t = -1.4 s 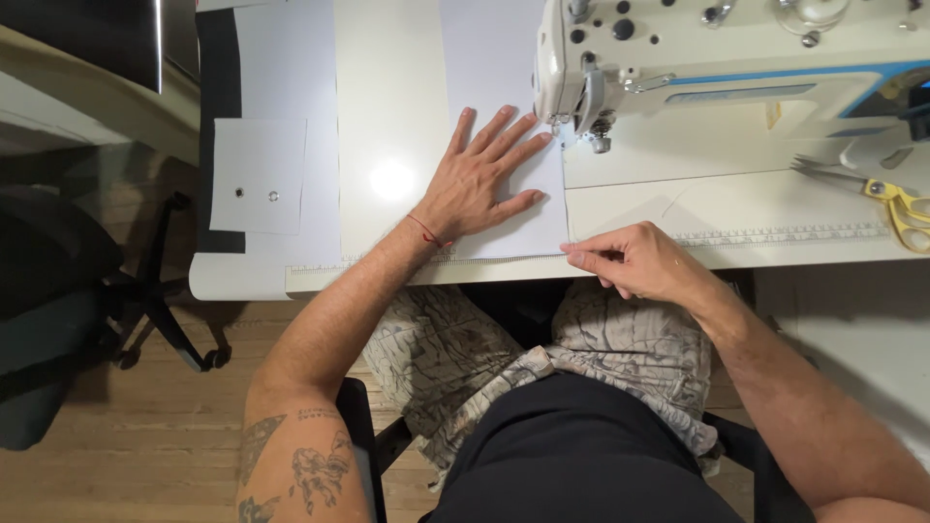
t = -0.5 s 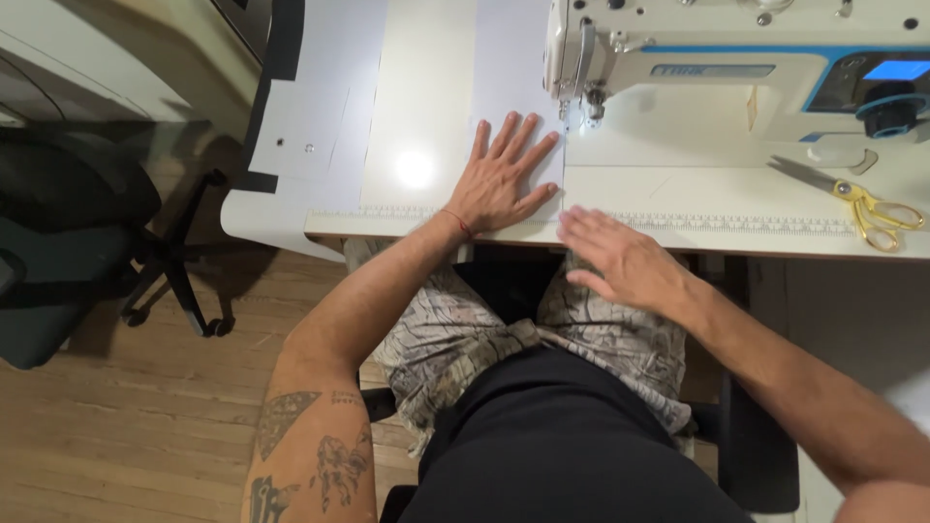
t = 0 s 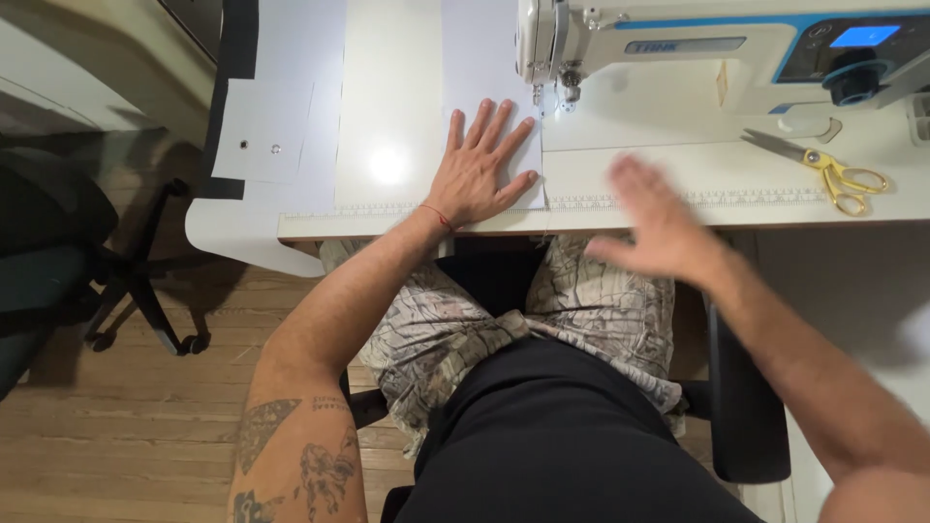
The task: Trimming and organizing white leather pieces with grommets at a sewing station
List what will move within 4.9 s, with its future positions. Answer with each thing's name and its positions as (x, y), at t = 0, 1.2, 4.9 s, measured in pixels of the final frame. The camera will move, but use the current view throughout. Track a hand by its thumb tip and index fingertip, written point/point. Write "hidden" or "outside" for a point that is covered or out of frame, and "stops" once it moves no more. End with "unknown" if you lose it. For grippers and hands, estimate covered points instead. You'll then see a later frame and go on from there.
white leather piece with two grommets: (491, 90) (482, 119) (485, 137)
left hand: (536, 175)/(535, 123) (539, 234)/(539, 270) (475, 205)/(449, 138)
right hand: (583, 260)/(602, 174) (821, 214)/(819, 189) (493, 119)/(490, 93)

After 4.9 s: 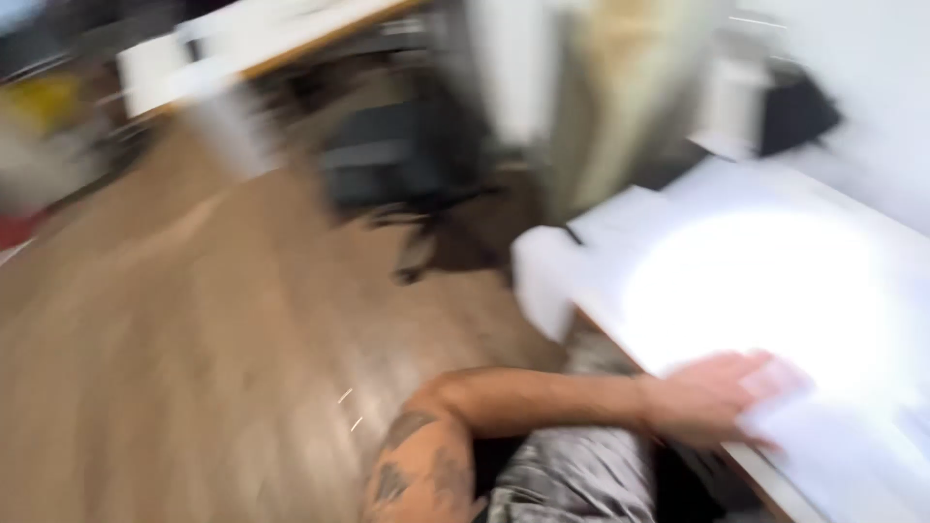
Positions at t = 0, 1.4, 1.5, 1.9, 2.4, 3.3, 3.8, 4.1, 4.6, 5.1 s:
white leather piece with two grommets: (843, 414) (877, 351) stops
left hand: (777, 449)/(802, 379) (863, 448)/(915, 385) (856, 449)/(916, 391) (878, 410)/(892, 373) (875, 434)/(897, 391) (866, 413)/(894, 390) stops
right hand: (852, 403)/(870, 382) outside outside outside outside outside outside outside outside outside

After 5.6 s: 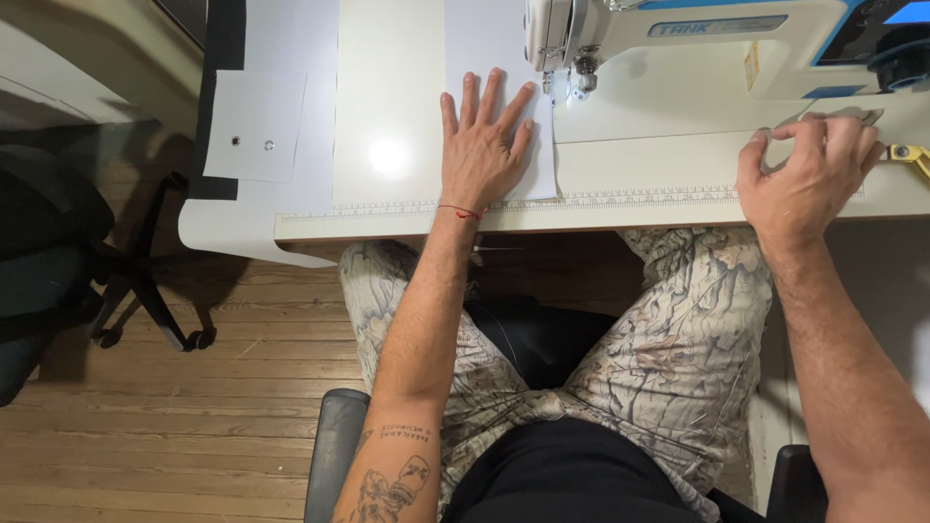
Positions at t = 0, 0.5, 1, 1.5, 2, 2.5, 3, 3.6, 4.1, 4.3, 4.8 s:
white leather piece with two grommets: (498, 80) (497, 86) (497, 92) (497, 89) (495, 61) (495, 62) (499, 55) (498, 49) stops
left hand: (531, 124)/(530, 84) (531, 126)/(531, 85) (531, 127)/(531, 85) (530, 121)/(530, 79) (545, 126)/(530, 74) (531, 110)/(529, 67) (534, 104)/(531, 60) (535, 96)/(532, 55) (536, 89)/(532, 46) (537, 86)/(533, 43) (538, 78)/(532, 33)
right hand: (765, 137)/(788, 140) (767, 141)/(783, 140) (774, 139)/(778, 142) (659, 176)/(692, 138) (520, 260)/(540, 188) (515, 259)/(541, 183) (512, 257)/(544, 174) (509, 248)/(545, 166) (509, 239)/(547, 157) (509, 235)/(548, 154) (507, 228)/(546, 145)

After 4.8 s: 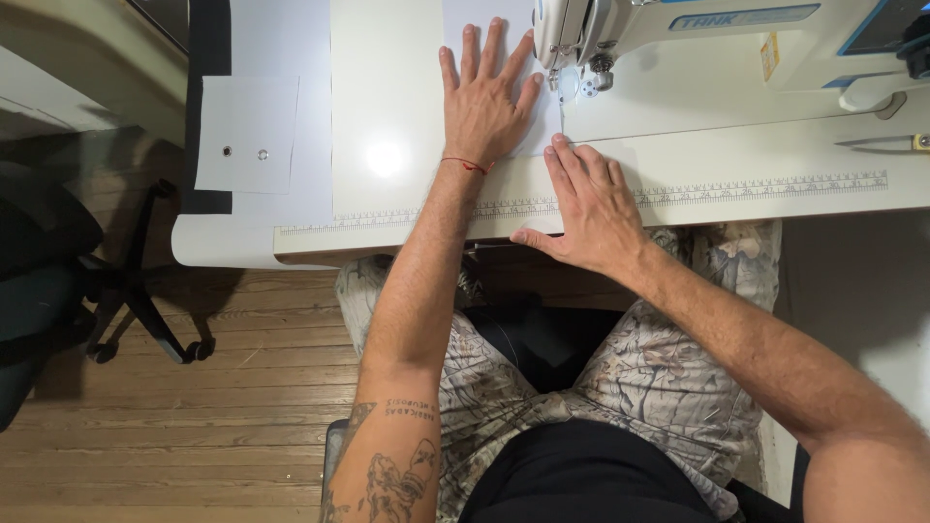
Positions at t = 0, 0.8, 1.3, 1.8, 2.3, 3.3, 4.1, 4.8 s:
white leather piece with two grommets: (498, 44) (498, 38) (496, 36) (497, 31) (496, 21) (495, 16) (492, 6) (487, 11)
left hand: (538, 78)/(530, 31) (539, 69)/(528, 19) (539, 60)/(527, 10) (534, 54)/(530, 1) (532, 49)/outside (529, 34)/outside (545, 76)/(531, 89) (542, 76)/(527, 86)
right hand: (513, 236)/(550, 148) (513, 223)/(551, 134) (510, 215)/(549, 125) (510, 204)/(547, 115) (511, 195)/(548, 106) (718, 143)/(782, 78) (756, 148)/(809, 100) (757, 150)/(806, 104)

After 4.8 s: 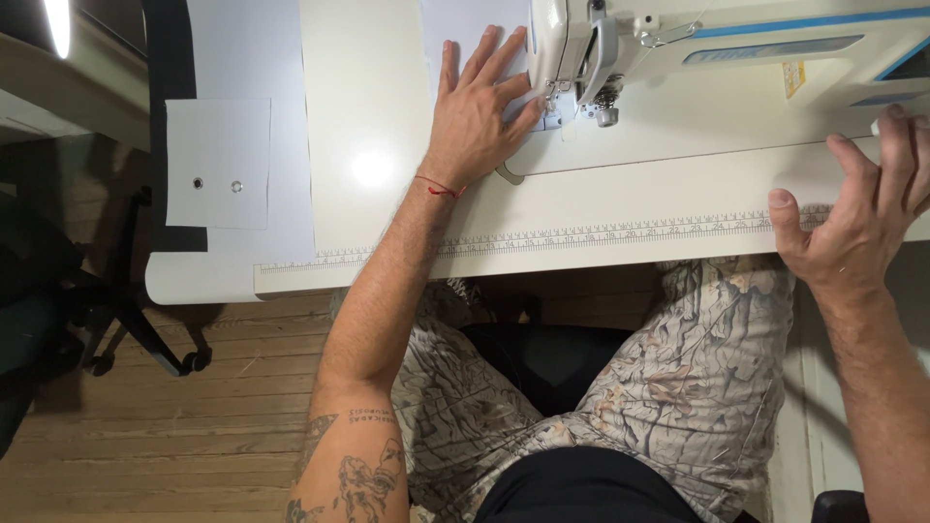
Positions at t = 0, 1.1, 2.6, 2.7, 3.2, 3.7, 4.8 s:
white leather piece with two grommets: (480, 29) (479, 31) (483, 43) (482, 47) (471, 34) (464, 28) (439, 13)
left hand: (541, 101)/(525, 109) (535, 95)/(521, 105) (542, 101)/(527, 106) (542, 99)/(527, 101) (529, 91)/(521, 96) (526, 86)/(527, 61) (496, 93)/(509, 49)

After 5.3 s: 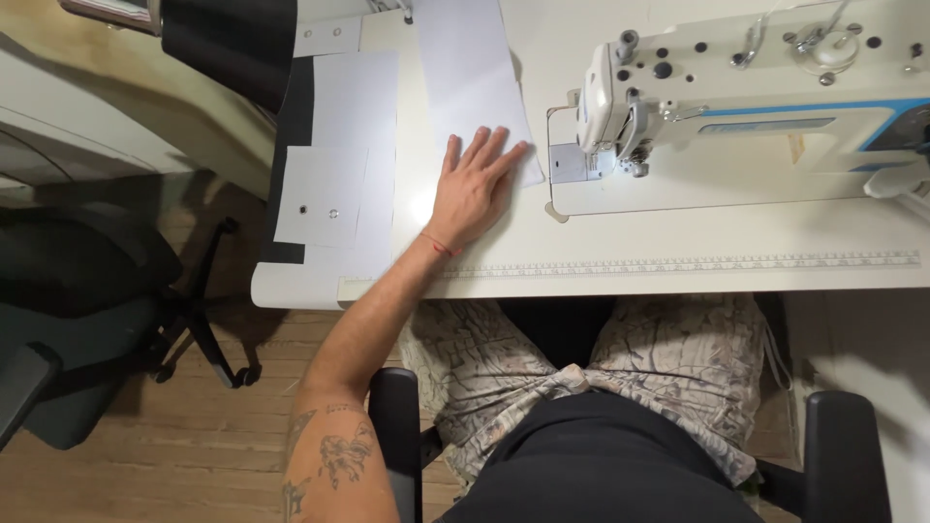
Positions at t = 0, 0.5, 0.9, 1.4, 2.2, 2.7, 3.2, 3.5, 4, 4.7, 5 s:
white leather piece with two grommets: (477, 87) (470, 96) (466, 100) (474, 101) (475, 102) (455, 108) (414, 291) (454, 314) (457, 312) (498, 297) (513, 279)
gold-handled scissors: (894, 259) (868, 304) (569, 263) (557, 217) (564, 213) (723, 232) stops
left hand: (507, 173)/(527, 142) (521, 213)/(535, 169) (519, 203)/(525, 172) (510, 204)/(524, 180) (520, 202)/(524, 177) (483, 198)/(485, 190) (348, 267)/(358, 258) (392, 367)/(384, 350) (374, 431)/(405, 429) (403, 388)/(424, 382) (388, 387)/(430, 367)

